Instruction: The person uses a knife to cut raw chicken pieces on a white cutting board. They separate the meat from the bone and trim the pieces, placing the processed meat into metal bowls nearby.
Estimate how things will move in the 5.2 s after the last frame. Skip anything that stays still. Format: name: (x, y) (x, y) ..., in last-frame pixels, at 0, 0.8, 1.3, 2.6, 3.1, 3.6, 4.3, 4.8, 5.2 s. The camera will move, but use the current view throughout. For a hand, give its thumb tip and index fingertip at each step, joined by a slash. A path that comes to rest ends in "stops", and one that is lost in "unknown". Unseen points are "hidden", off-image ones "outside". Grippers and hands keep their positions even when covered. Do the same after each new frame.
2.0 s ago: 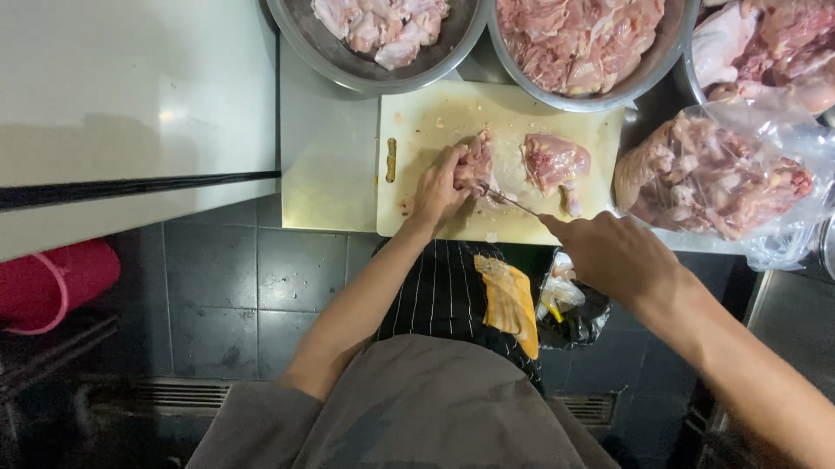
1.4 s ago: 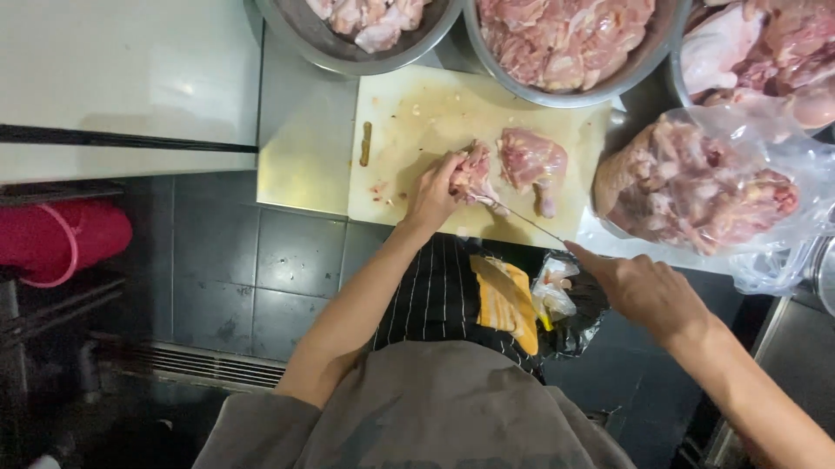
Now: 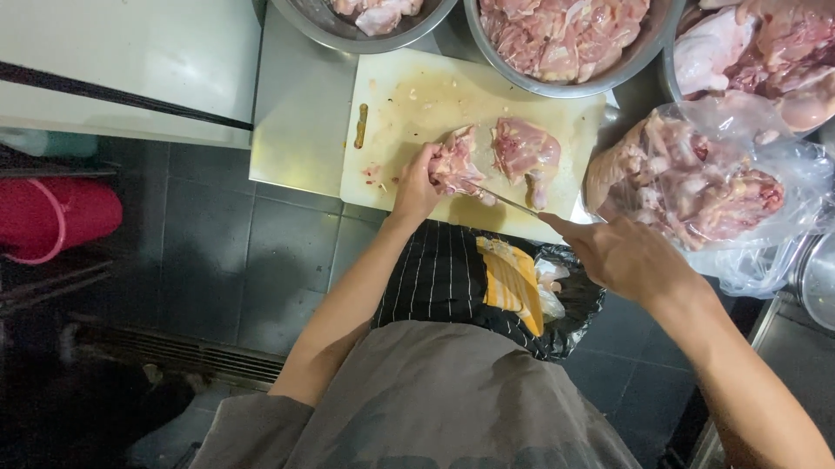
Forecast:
yellow-handled knife: (522, 208) (563, 230) (519, 212) (528, 224) (525, 222) (531, 205) (554, 221) (579, 238) (576, 242)
raw chicken leg: (455, 163) (451, 163) (453, 159) (457, 158) (460, 157) (465, 146) (445, 148) (445, 136) (473, 148)
left hand: (450, 185)/(444, 154) (439, 178)/(434, 159) (441, 179)/(441, 157) (450, 177)/(444, 157) (458, 172)/(445, 151) (466, 170)/(455, 145) (445, 170)/(422, 135) (453, 175)/(470, 162) (488, 161)/(480, 147)
right hand: (575, 240)/(551, 223) (616, 271)/(591, 240) (582, 247)/(547, 233) (586, 269)/(548, 250) (586, 265)/(546, 245) (581, 252)/(539, 230) (608, 275)/(577, 237) (614, 293)/(596, 257) (610, 311)/(592, 275)

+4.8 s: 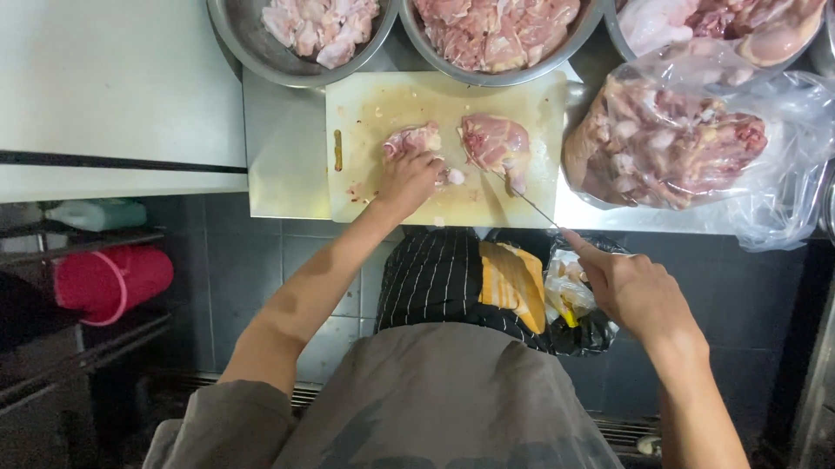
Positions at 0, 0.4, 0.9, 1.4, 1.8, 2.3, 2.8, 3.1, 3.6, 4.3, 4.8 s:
yellow-handled knife: (543, 215) (541, 219) (438, 206) (437, 201) (439, 196) (434, 185) (440, 194) (447, 192) (435, 164) (443, 189) (437, 186)
raw chicken leg: (414, 145) (428, 149) (408, 151) (406, 151) (406, 145) (403, 144) (397, 152) (397, 150) (402, 155) (413, 154) (413, 153)
left hand: (428, 180)/(443, 164) (445, 159)/(434, 146) (391, 186)/(379, 198) (402, 195)/(400, 217) (404, 185)/(409, 210) (398, 182)/(403, 206) (400, 188)/(405, 214) (401, 195)/(402, 215) (399, 205)/(398, 202) (415, 184)/(398, 176) (421, 187)/(421, 193)
right hand: (586, 263)/(564, 231) (587, 282)/(565, 250) (464, 253)/(448, 222) (467, 251)/(452, 215) (466, 244)/(450, 209) (465, 236)/(449, 206) (465, 232)/(450, 206) (467, 232)/(449, 200) (471, 227)/(452, 199) (477, 230)/(455, 205) (487, 219)/(457, 199)

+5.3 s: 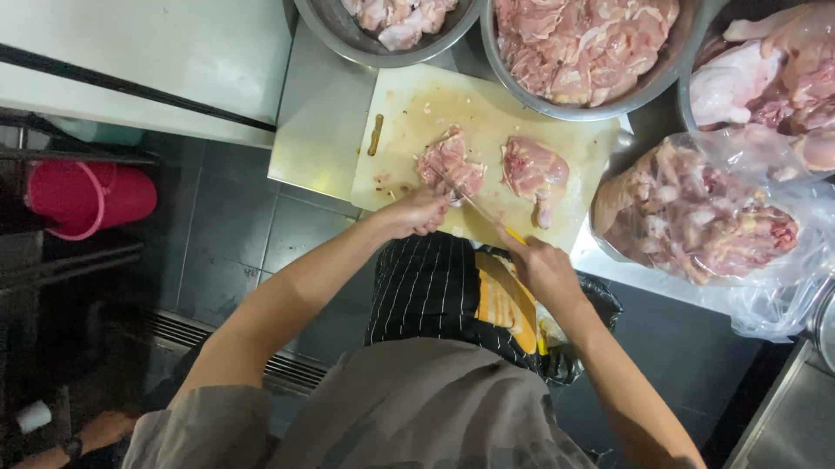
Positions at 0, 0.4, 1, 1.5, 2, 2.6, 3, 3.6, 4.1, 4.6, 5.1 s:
yellow-handled knife: (478, 208) (482, 202) (461, 212) (456, 198) (470, 205) (465, 221) (470, 227) (458, 211) (494, 210) (484, 199) (452, 213)
raw chicken leg: (450, 165) (447, 168) (449, 162) (450, 163) (451, 166) (450, 166) (452, 162) (454, 165) (454, 167) (475, 164) (448, 167)
left hand: (452, 201)/(445, 210) (445, 194)/(438, 211) (440, 197)/(438, 213) (442, 202)/(439, 217) (435, 202)/(434, 217) (436, 202)/(439, 217) (439, 206)/(437, 216) (410, 196)/(402, 201) (447, 205)/(443, 215) (448, 200)/(442, 211) (421, 212)/(413, 213)
right hand: (517, 257)/(494, 233) (521, 260)/(505, 230) (491, 256)/(473, 229) (485, 257)/(471, 223) (493, 271)/(486, 234) (487, 283)/(481, 246) (494, 294)/(488, 257) (488, 265)/(475, 235) (517, 269)/(509, 234) (506, 258)/(498, 226) (483, 248)/(458, 228)

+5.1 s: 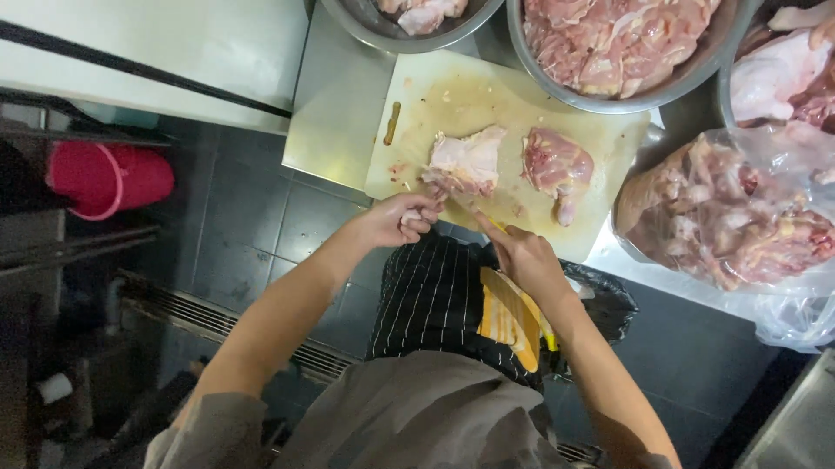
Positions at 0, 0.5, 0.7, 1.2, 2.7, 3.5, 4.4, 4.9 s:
yellow-handled knife: (470, 207) (444, 209) (447, 200) (460, 204) (438, 201) (436, 193) (496, 227) (534, 248)
chicken bone: hidden hidden hidden hidden hidden (410, 205) (723, 177) hidden
left hand: (437, 206)/(429, 206) (437, 220)/(431, 221) (434, 215)/(426, 215) (428, 212)/(418, 217) (421, 219)/(413, 220) (413, 200)/(415, 223) (655, 215)/(704, 202) (572, 165)/(579, 140)
right hand: (500, 245)/(475, 223) (502, 239)/(469, 223) (497, 230)/(465, 215) (499, 236)/(471, 218) (484, 236)/(458, 218) (480, 232)/(457, 209) (522, 263)/(516, 262) (561, 301)/(551, 272)

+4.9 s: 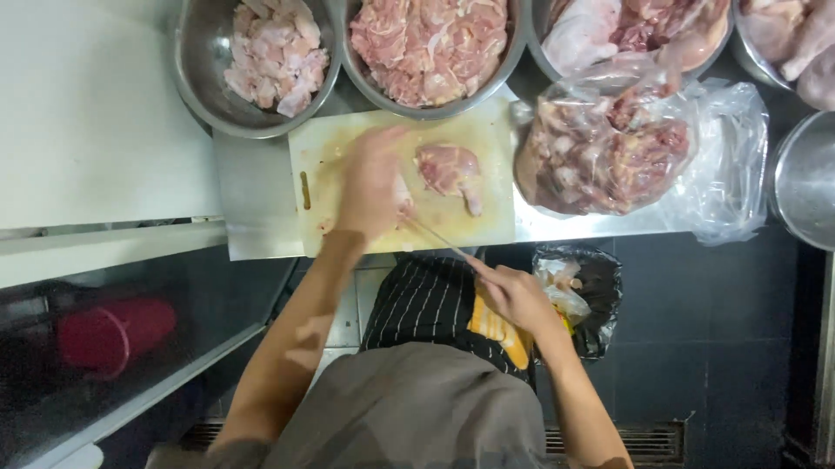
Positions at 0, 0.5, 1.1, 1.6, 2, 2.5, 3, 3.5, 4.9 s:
yellow-handled knife: (446, 242) (501, 184) (511, 214) (535, 220) (501, 188) (516, 195) (527, 225) (450, 200) (360, 178)
raw chicken leg: (402, 198) (387, 186) hidden hidden hidden hidden hidden hidden hidden
raw chicken leg: (447, 171) (447, 171) (447, 171) (435, 184) (400, 192) (428, 184) (436, 191) (405, 183) (420, 187)
left hand: (418, 163)/(419, 142) (380, 177)/(377, 170) (433, 157)/(444, 138) (450, 185)/(443, 165) (394, 184)/(403, 171) (428, 222)/(435, 208) (447, 191)/(439, 181) (386, 228)/(381, 201) (422, 230)/(422, 199)
right hand: (489, 280)/(469, 257) (511, 254)/(514, 218) (509, 283)/(517, 252) (548, 279)/(547, 246) (526, 252)/(523, 214) (533, 265)/(534, 230) (535, 294)/(539, 261) (495, 258)/(473, 229) (394, 183)/(406, 201)

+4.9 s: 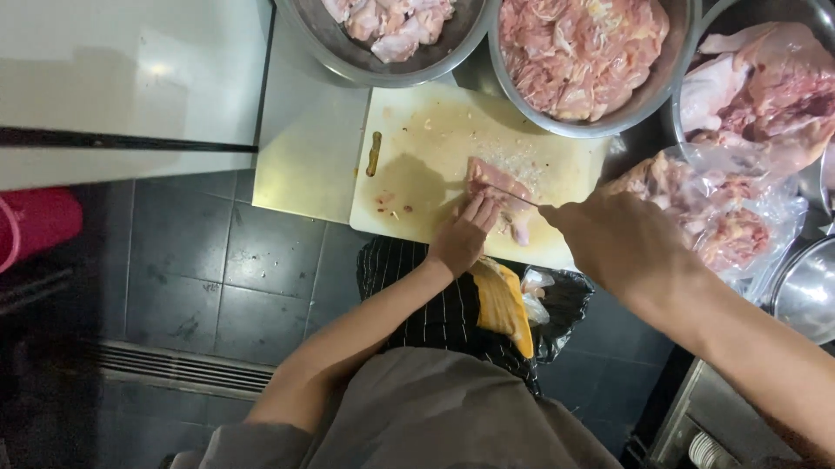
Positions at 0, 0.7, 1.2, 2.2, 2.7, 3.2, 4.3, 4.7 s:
yellow-handled knife: (522, 199) (566, 207) (587, 218) (660, 254) (667, 296) (629, 276) (585, 278) (581, 275)
raw chicken leg: (501, 194) (505, 190) (516, 197) (532, 210) (517, 209) (503, 200) stops
left hand: (482, 235)/(499, 207) (506, 237)/(502, 199) (513, 239)/(509, 199) (528, 196)/(537, 189) (515, 201)/(509, 194) (492, 231)/(481, 243) (496, 216)/(499, 216) (493, 212)/(495, 213)
right hand: (581, 228)/(568, 242) (627, 232)/(577, 219) (651, 232)/(599, 219) (692, 291)/(674, 279) (698, 346)/(675, 313) (650, 332)/(637, 293) (634, 342)/(592, 315) (633, 328)/(591, 307)

